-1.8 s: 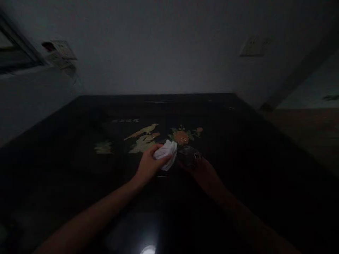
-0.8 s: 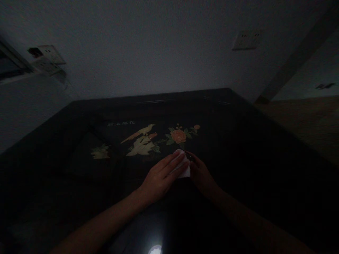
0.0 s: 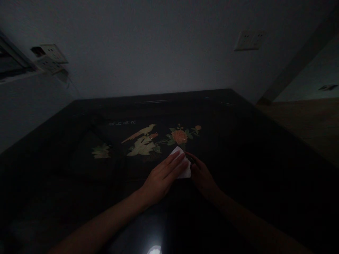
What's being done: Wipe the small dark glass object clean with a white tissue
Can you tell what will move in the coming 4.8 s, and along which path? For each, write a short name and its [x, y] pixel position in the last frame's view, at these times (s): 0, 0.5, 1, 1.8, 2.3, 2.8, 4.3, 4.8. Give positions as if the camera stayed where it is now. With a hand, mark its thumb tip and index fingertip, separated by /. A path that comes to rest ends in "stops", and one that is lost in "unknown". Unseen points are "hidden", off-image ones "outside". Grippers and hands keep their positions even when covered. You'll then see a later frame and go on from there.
white tissue: [182, 164] [180, 162] [181, 163] [179, 161] [178, 160] [179, 163] [170, 163] [176, 161]
small dark glass: [191, 161] [189, 161] [191, 161] [189, 160] [186, 160] [189, 160] [182, 157] [186, 159]
left hand: [175, 176]/[188, 164] [169, 173]/[184, 159] [176, 174]/[187, 161] [172, 171]/[184, 158] [169, 170]/[180, 156] [172, 173]/[184, 160] [170, 165]/[174, 152] [169, 173]/[177, 156]
right hand: [190, 164]/[183, 154] [189, 166]/[181, 154] [186, 167]/[182, 154] [183, 168]/[183, 154] [185, 166]/[181, 154] [183, 167]/[182, 154] [190, 162]/[184, 154] [189, 161]/[183, 155]

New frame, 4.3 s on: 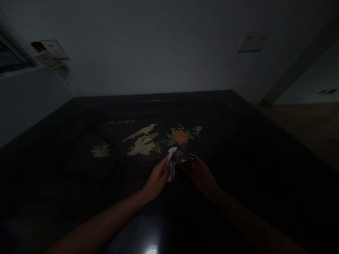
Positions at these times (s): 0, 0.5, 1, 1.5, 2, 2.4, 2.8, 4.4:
white tissue: [171, 163] [177, 161] [179, 163] [171, 162] [179, 161] [177, 160] [170, 161] [171, 156]
left hand: [171, 165]/[175, 153] [170, 174]/[179, 157] [172, 176]/[181, 161] [169, 165]/[172, 150] [172, 174]/[183, 159] [170, 172]/[179, 155] [170, 164]/[172, 152] [170, 167]/[173, 149]
right hand: [192, 163]/[186, 155] [191, 162]/[184, 155] [190, 163]/[182, 155] [191, 164]/[183, 157] [185, 164]/[181, 155] [184, 166]/[182, 155] [190, 162]/[185, 155] unknown

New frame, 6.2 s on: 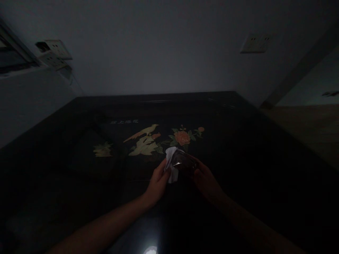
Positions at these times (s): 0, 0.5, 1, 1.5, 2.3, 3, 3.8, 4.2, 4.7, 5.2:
white tissue: [172, 163] [181, 164] [177, 161] [173, 166] [177, 161] [170, 159] [180, 167] [170, 161] [169, 161] [181, 170]
small dark glass: [184, 162] [192, 161] [187, 162] [184, 161] [187, 161] [182, 161] [190, 164] [182, 162] [182, 162] [192, 166]
left hand: [174, 165]/[176, 156] [173, 176]/[182, 159] [173, 173]/[177, 153] [174, 167]/[176, 155] [171, 172]/[179, 154] [170, 166]/[176, 154] [173, 177]/[184, 160] [171, 166]/[176, 155] [171, 166]/[176, 155] [175, 180]/[185, 165]
right hand: [194, 169]/[184, 156] [195, 164]/[185, 164] [193, 169]/[184, 157] [193, 169]/[186, 155] [188, 171]/[185, 156] [190, 172]/[184, 156] [186, 172]/[184, 156] [189, 173]/[183, 157] [190, 172]/[183, 158] [188, 170]/[184, 157]

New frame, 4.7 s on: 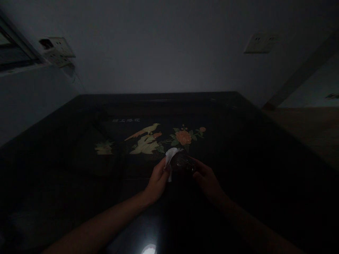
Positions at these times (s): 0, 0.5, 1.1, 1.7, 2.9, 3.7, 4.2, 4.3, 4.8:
white tissue: [170, 160] [183, 170] [173, 165] [176, 160] [173, 165] [179, 162] [173, 164] [172, 162] [182, 169]
small dark glass: [183, 162] [193, 166] [184, 162] [187, 160] [186, 160] [188, 162] [184, 162] [183, 162] [192, 165]
left hand: [172, 166]/[177, 155] [176, 180]/[187, 165] [177, 167]/[180, 158] [178, 172]/[181, 153] [176, 168]/[178, 156] [173, 173]/[179, 154] [176, 167]/[179, 157] [175, 166]/[178, 157] [174, 177]/[185, 162]

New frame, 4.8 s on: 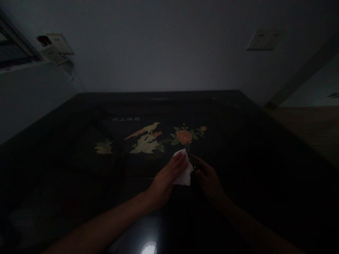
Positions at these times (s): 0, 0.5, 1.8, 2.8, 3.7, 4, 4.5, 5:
white tissue: [183, 169] [173, 158] [174, 165] [175, 162] [174, 163] [173, 162] [184, 165] [176, 164]
small dark glass: [193, 164] [184, 161] [185, 158] [191, 159] [188, 161] [187, 161] [195, 160] [189, 160]
left hand: [175, 177]/[186, 161] [172, 166]/[178, 152] [181, 167]/[179, 155] [177, 167]/[178, 155] [178, 166]/[178, 155] [175, 165]/[177, 155] [177, 176]/[187, 161] [180, 167]/[181, 154]
right hand: [192, 168]/[187, 156] [191, 171]/[186, 157] [197, 156]/[197, 156] [202, 160]/[192, 158] [198, 165]/[186, 160] [198, 166]/[186, 160] [198, 163]/[188, 159] [198, 164]/[188, 158]

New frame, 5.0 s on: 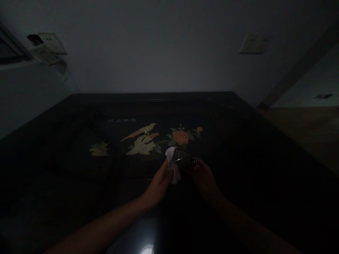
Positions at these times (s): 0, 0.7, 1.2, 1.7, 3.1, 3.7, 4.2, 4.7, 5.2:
white tissue: [173, 164] [177, 160] [177, 158] [170, 165] [171, 165] [171, 164] [179, 165] [180, 164] [169, 160]
left hand: [177, 168]/[178, 155] [177, 173]/[177, 152] [174, 173]/[176, 152] [176, 167]/[177, 157] [176, 169]/[176, 156] [175, 169]/[175, 157] [173, 176]/[182, 159] [172, 175]/[183, 158] [169, 166]/[175, 156]
right hand: [194, 164]/[185, 158] [194, 163]/[186, 158] [192, 165]/[186, 158] [193, 166]/[185, 158] [194, 165]/[187, 158] [194, 164]/[188, 157] [193, 164]/[187, 158] [188, 167]/[185, 156] [190, 168]/[182, 159]

